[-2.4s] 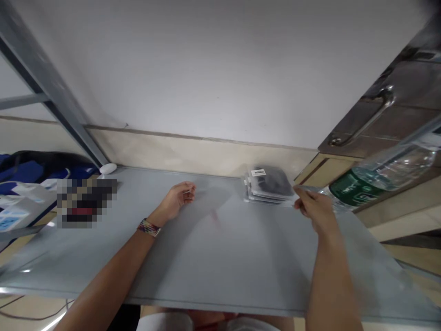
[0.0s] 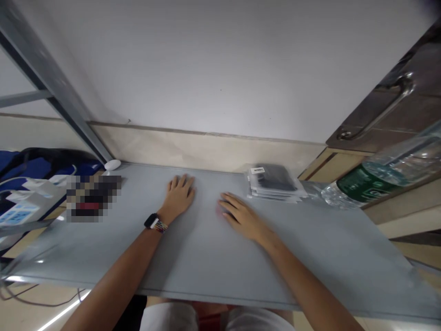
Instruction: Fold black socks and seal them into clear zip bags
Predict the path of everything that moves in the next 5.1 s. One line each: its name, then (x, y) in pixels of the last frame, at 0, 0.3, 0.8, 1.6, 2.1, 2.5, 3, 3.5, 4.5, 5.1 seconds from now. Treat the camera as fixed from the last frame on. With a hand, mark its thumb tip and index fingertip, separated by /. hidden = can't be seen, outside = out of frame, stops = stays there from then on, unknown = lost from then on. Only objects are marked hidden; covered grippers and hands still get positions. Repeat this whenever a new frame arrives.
left hand: (193, 189)/(193, 179) (193, 189)/(193, 179) (193, 189)/(193, 179) (193, 189)/(192, 178) (193, 189)/(193, 178) (193, 189)/(193, 178) (193, 189)/(192, 178) (193, 189)/(192, 178) (230, 184)/(230, 187) (247, 178)/(246, 178)
right hand: (225, 213)/(216, 203) (229, 211)/(216, 202) (229, 211)/(217, 202) (229, 211)/(217, 203) (229, 211)/(217, 203) (229, 211)/(217, 203) (229, 211)/(217, 203) (229, 211)/(216, 203) (300, 184)/(297, 183) (304, 181)/(301, 178)

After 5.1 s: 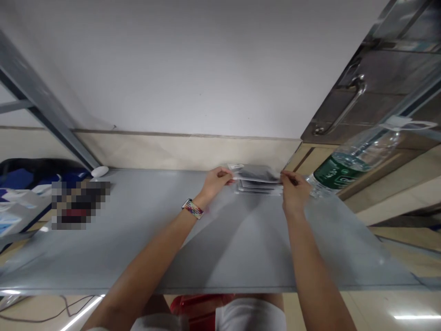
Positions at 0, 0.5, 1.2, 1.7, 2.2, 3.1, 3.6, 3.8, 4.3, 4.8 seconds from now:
clear zip bag with white label: (256, 174) (210, 182) (210, 185) (198, 181) (196, 178) (194, 181) stops
black fabric garment: (258, 174) (212, 183) (216, 186) (202, 182) (200, 182) (194, 188) (194, 188) (193, 187) (194, 192) (222, 181)
left hand: (231, 175)/(231, 175) (187, 184)/(187, 181) (192, 193)/(194, 197) (183, 186)/(184, 189) (176, 182)/(176, 184) (178, 186)/(180, 190) (182, 187)/(183, 189) (190, 195)/(185, 177) (184, 194)/(186, 182) (185, 193)/(182, 182)
right hand: (282, 174)/(280, 172) (235, 183)/(233, 182) (192, 195)/(192, 197) (212, 189)/(209, 193) (225, 183)/(221, 186) (198, 196)/(197, 184) (199, 190)/(195, 188) (198, 190)/(194, 186) (201, 197)/(191, 190) (229, 176)/(229, 176)

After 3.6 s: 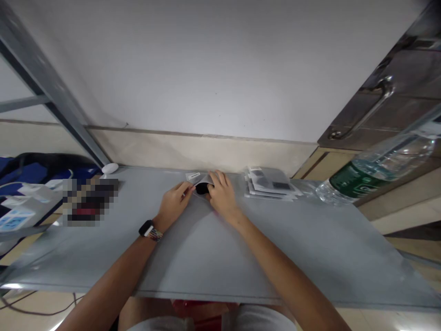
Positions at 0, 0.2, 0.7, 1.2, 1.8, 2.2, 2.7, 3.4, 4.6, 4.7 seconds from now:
black fabric garment: (203, 188) (202, 188) (203, 193) (233, 184) (222, 191) (213, 194) (216, 197) (222, 243) stops
left hand: (194, 188)/(194, 189) (201, 196)/(196, 178) (194, 195)/(197, 183) (195, 193)/(192, 182) (211, 201)/(203, 172) (195, 187)/(204, 181) (191, 196)/(198, 174) (184, 263)/(207, 249) (215, 233)/(222, 222) (212, 228)/(222, 220)
right hand: (209, 191)/(205, 189) (208, 191)/(204, 187) (213, 199)/(203, 192) (243, 179)/(241, 178) (232, 187)/(229, 185) (239, 185)/(238, 182) (241, 189)/(241, 181) (250, 268)/(240, 246) (231, 242)/(226, 220) (233, 248)/(227, 225)

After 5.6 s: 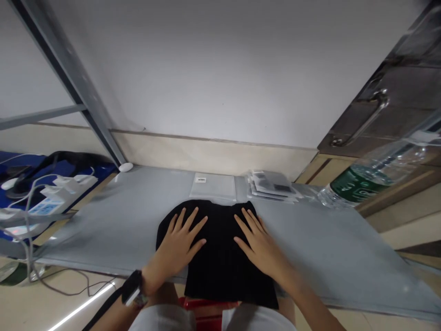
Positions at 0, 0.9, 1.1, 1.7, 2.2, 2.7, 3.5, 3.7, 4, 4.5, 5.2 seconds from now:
clear zip bag with white label: (271, 182) (271, 182) (271, 182) (271, 182) (271, 182) (271, 182) (269, 179) (258, 178) (265, 183) (261, 184) (260, 186)
black fabric garment: (280, 188) (280, 188) (280, 188) (280, 188) (280, 188) (280, 188) (273, 179) (262, 178) (262, 181) (262, 186) (261, 189)
left hand: (202, 237)/(208, 216) (209, 238)/(211, 214) (209, 235)/(211, 212) (205, 244)/(211, 220) (205, 247)/(209, 221) (203, 244)/(208, 220) (212, 224)/(220, 208) (235, 203)/(244, 191) (267, 189)/(266, 184) (245, 183)/(243, 185) (242, 188)/(241, 186)
right hand: (236, 236)/(234, 215) (221, 205)/(219, 196) (221, 200)/(218, 191) (230, 222)/(224, 205) (237, 215)/(229, 202) (294, 197)/(292, 190) (297, 185)/(293, 183) (280, 183)/(274, 182) (270, 186)/(263, 188) (283, 190)/(279, 190) (288, 192)/(287, 191)

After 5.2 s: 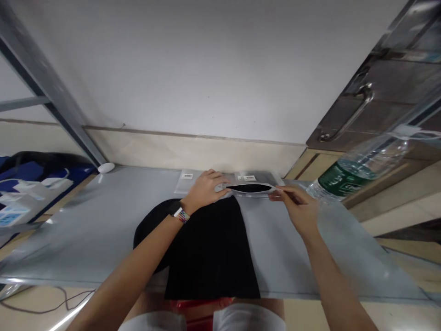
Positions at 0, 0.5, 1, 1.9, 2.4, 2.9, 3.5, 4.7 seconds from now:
clear zip bag with white label: (249, 185) (254, 185) (257, 184) (259, 183) (263, 183) stops
black fabric garment: (249, 188) (253, 190) (253, 198) (262, 195) (235, 209) (241, 224) (235, 214) (214, 228)
white card insert: hidden hidden hidden (240, 190) (214, 193) (203, 183) (205, 184) (199, 186)
left hand: (231, 188)/(230, 185) (236, 180)/(237, 182) (249, 178)/(249, 180) (248, 209)/(254, 179) (214, 209)/(219, 186) (184, 177)/(196, 170) (196, 192)/(203, 188) (193, 233)/(194, 198)
right hand: (277, 190)/(276, 189) (275, 193)/(274, 186) (252, 204)/(250, 189) (266, 195)/(260, 185) (250, 208)/(241, 201) (253, 212)/(251, 204) (242, 211)/(243, 210) (243, 226)/(235, 222)

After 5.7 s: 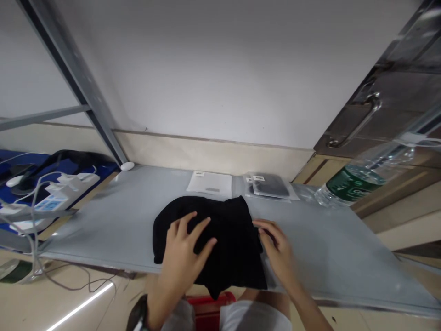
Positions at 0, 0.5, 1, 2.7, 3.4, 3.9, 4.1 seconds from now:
black fabric garment: (215, 239) (214, 239) (206, 241) (206, 272) (210, 251) (212, 235) (212, 235)
left hand: (210, 235)/(210, 217) (194, 238)/(207, 227) (168, 227)/(156, 223) (163, 205)/(162, 204) (184, 207)/(187, 204) unknown
right hand: (258, 226)/(253, 223) (248, 237)/(248, 244) (246, 226)/(255, 232) (271, 233)/(262, 229) (254, 217)/(251, 210) (242, 198)/(245, 202) (247, 200)/(248, 198)

